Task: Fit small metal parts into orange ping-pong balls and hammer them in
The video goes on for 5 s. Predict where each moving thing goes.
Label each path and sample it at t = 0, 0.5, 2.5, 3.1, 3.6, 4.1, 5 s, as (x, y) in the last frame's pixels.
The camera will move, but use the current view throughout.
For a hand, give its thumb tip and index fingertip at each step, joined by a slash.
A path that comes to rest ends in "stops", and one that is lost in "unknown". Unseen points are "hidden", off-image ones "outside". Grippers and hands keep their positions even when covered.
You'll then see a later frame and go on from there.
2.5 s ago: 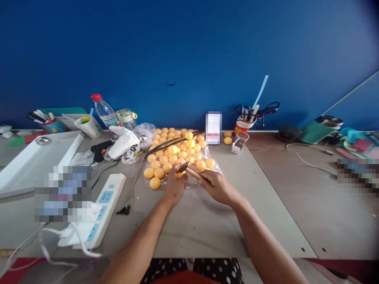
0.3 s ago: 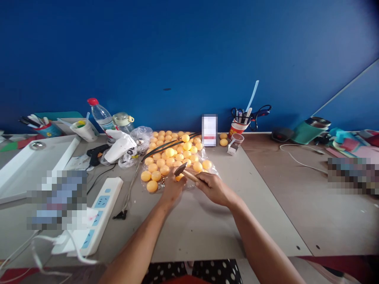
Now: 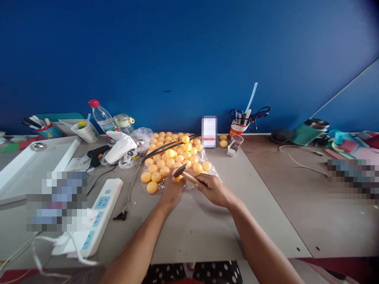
right hand: (196, 183)/(198, 188) (196, 184)/(198, 190) (197, 182)/(201, 188) (198, 181)/(202, 187) (198, 180)/(203, 186) stops

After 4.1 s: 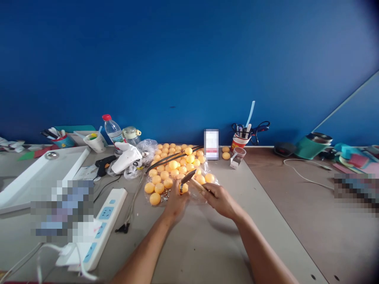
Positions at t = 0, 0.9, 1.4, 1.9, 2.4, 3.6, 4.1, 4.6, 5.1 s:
right hand: (203, 192)/(207, 199) (205, 192)/(209, 199) (203, 193)/(207, 200) (203, 194)/(207, 201) (201, 195)/(205, 202) (202, 193)/(206, 200) (202, 193)/(206, 199) (201, 193)/(206, 199) (200, 194)/(199, 199)

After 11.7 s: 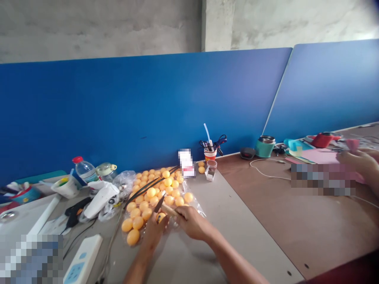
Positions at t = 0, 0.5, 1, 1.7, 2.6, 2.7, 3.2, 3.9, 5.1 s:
small hammer with wooden handle: (172, 212) (171, 216) (173, 209) (176, 206) (173, 208) (173, 209) (172, 210) (176, 204) (173, 208)
orange ping-pong ball with metal parts: (161, 218) (160, 217) (160, 221) (157, 207) (156, 210) (156, 211) (156, 211) (158, 208) (158, 215)
left hand: (169, 213)/(166, 205) (168, 214)/(164, 204) (160, 207)/(162, 210) (155, 208)/(155, 206) (150, 205)/(159, 209) (151, 205)/(160, 208) (150, 204)/(160, 209) (155, 208)/(158, 205) (168, 215)/(159, 211)
right hand: (178, 218)/(176, 224) (177, 220)/(170, 224) (179, 215)/(180, 221) (179, 211)/(184, 217) (178, 213)/(183, 219) (178, 215)/(182, 220) (178, 215)/(182, 221) (178, 210)/(185, 217) (178, 212)/(184, 219)

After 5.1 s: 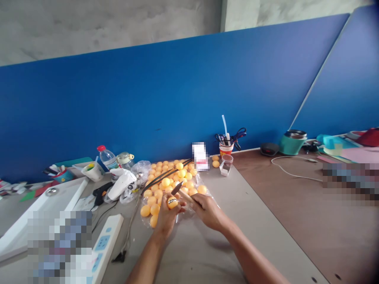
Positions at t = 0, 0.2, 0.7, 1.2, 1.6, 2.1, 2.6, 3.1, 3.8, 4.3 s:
right hand: (193, 202)/(198, 209) (193, 204)/(197, 210) (192, 206)/(196, 212) (191, 206)/(196, 212) (190, 206)/(193, 213) (191, 207)/(193, 213) (190, 207)/(191, 214) stops

